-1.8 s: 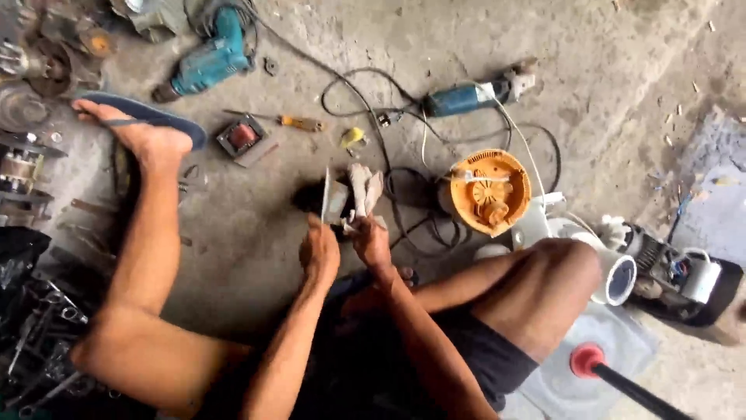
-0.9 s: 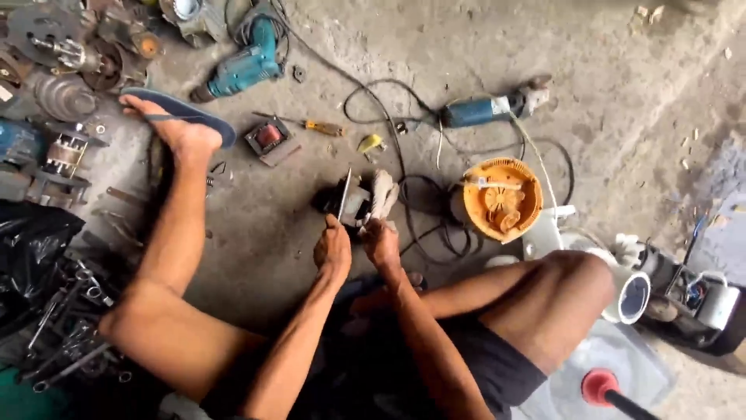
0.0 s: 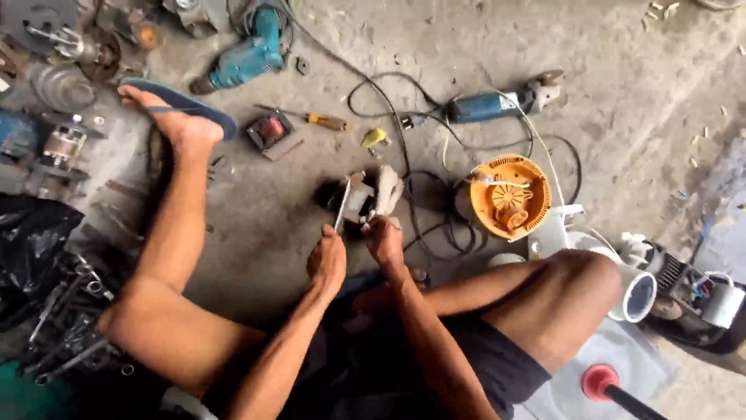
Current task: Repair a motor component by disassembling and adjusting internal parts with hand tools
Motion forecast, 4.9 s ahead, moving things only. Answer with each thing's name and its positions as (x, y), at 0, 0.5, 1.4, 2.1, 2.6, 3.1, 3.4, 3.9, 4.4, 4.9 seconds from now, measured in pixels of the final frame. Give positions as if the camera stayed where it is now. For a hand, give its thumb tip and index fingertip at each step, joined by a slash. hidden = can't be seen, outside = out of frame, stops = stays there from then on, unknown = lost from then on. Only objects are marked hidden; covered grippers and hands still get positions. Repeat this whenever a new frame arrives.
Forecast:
flat metal hand file: (343, 205) (343, 211) (344, 189) (349, 154) (348, 162) (345, 194) (358, 185) (347, 179) (358, 223) (353, 225)
left hand: (327, 226)/(332, 240) (334, 240)/(331, 242) (339, 218)/(335, 221) (341, 185)/(340, 185) (338, 198)/(335, 194) (343, 224)/(329, 225) (298, 175)/(302, 175) (52, 91)/(103, 56) (63, 108)/(125, 70) (51, 104)/(111, 71)
right hand: (362, 228)/(370, 224) (364, 224)/(371, 221) (360, 229)/(368, 226) (362, 221)/(369, 219) (358, 220)/(367, 217) (377, 224)/(379, 215) (378, 237)/(381, 231) (366, 236)/(371, 228) stops

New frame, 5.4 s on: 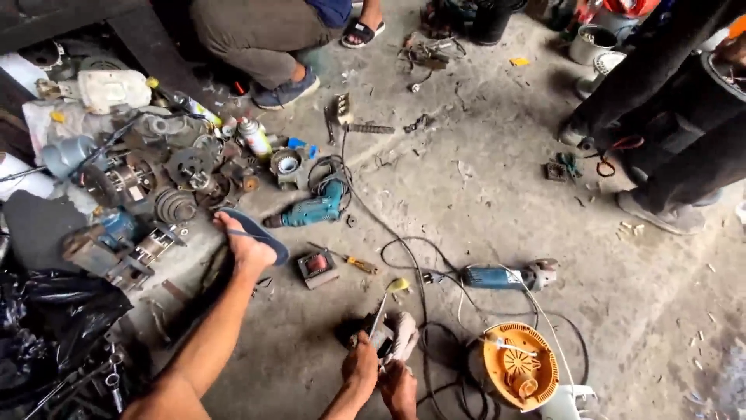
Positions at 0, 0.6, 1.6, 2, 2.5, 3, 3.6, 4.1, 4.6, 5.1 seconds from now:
flat metal hand file: (378, 317) (377, 311) (374, 360) (378, 317) (377, 300) (373, 319) (375, 332) (370, 340) (379, 294) (377, 291)
left hand: (214, 216)/(244, 209) (218, 217)/(247, 211) (209, 225)/(244, 215) (221, 215)/(249, 209) (217, 213)/(247, 206) (241, 223)/(259, 217) (360, 351)/(364, 367) (355, 355)/(363, 377) (367, 313)/(373, 323) (370, 312)/(371, 313)
right hand: (382, 377)/(388, 373) (379, 381)/(385, 375) (382, 379)/(390, 374) (381, 380)/(386, 373) (381, 369)/(388, 365) (381, 365)/(388, 362) (379, 357)/(387, 355) stops

